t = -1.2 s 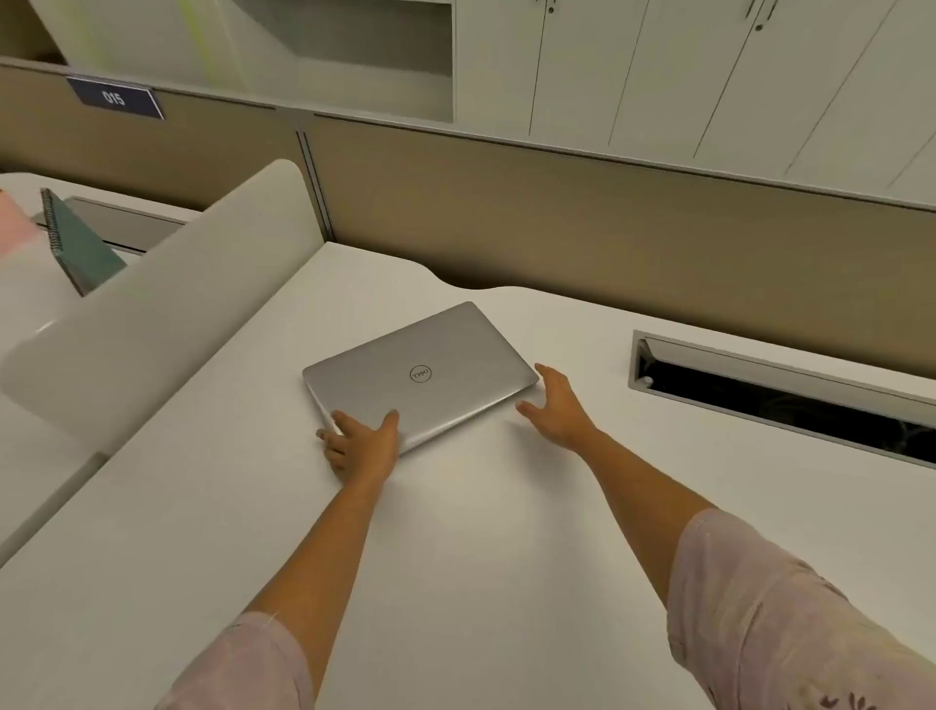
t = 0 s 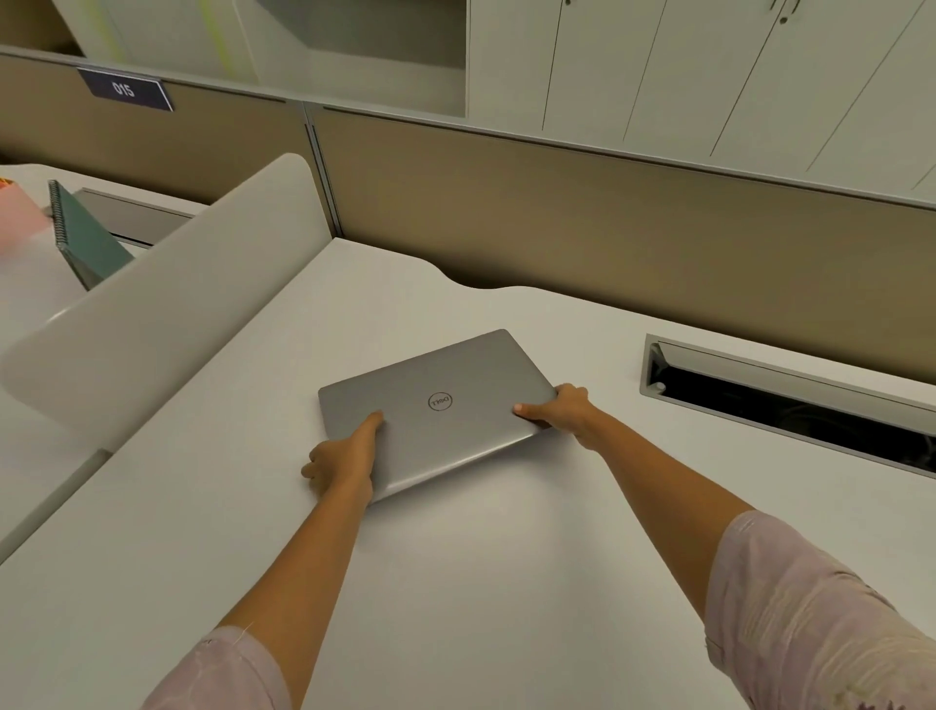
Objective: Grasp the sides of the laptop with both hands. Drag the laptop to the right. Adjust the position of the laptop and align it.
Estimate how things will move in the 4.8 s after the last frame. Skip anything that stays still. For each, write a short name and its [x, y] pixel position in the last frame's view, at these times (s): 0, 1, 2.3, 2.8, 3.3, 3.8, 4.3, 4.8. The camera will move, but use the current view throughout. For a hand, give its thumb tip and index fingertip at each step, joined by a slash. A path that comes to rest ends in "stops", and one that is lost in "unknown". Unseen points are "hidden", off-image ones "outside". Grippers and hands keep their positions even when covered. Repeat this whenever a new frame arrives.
silver Dell laptop: [439, 405] [600, 534] [643, 596] [646, 600] [646, 599] [647, 594] [667, 612] [672, 617]
left hand: [380, 410]/[341, 451] [543, 535]/[463, 538] [567, 613]/[498, 575] [579, 683]/[520, 563] outside/[543, 570] [571, 707]/[556, 546] [567, 697]/[574, 541] outside/[584, 566]
right hand: [510, 407]/[545, 401] [716, 548]/[735, 563] [758, 628]/[798, 615] [754, 629]/[783, 587] [700, 580]/[726, 527] [709, 586]/[746, 549] [743, 645]/[778, 608] outside/[730, 665]

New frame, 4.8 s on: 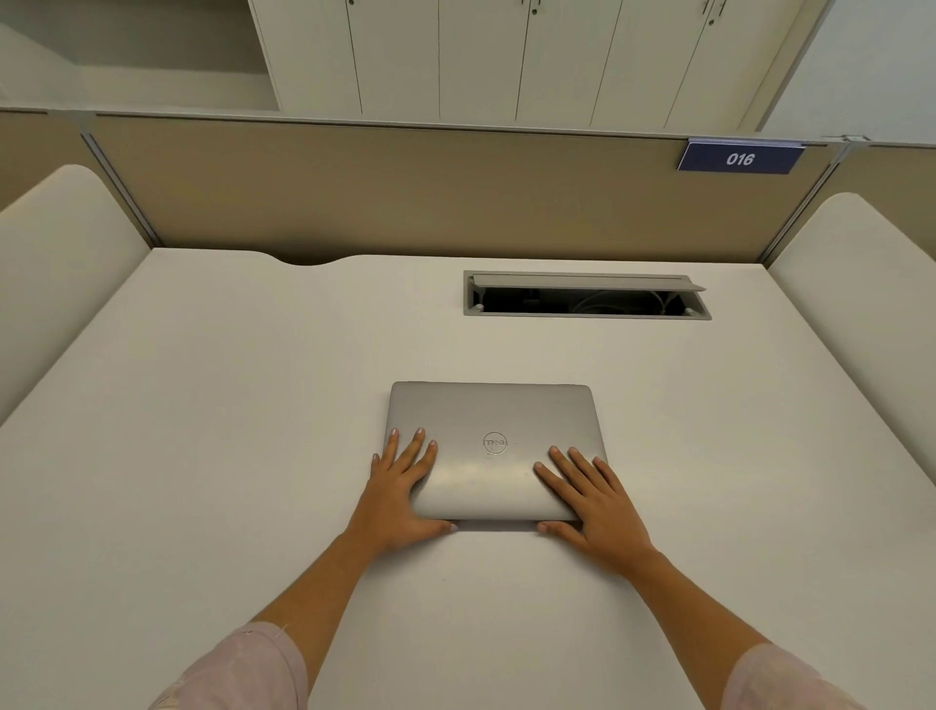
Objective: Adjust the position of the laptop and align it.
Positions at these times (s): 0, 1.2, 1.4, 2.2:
left hand: [458, 525]/[432, 437] [448, 529]/[433, 476] [459, 553]/[442, 496] [461, 556]/[443, 498]
right hand: [539, 520]/[540, 464] [552, 516]/[551, 472] [546, 540]/[552, 487] [544, 544]/[553, 490]

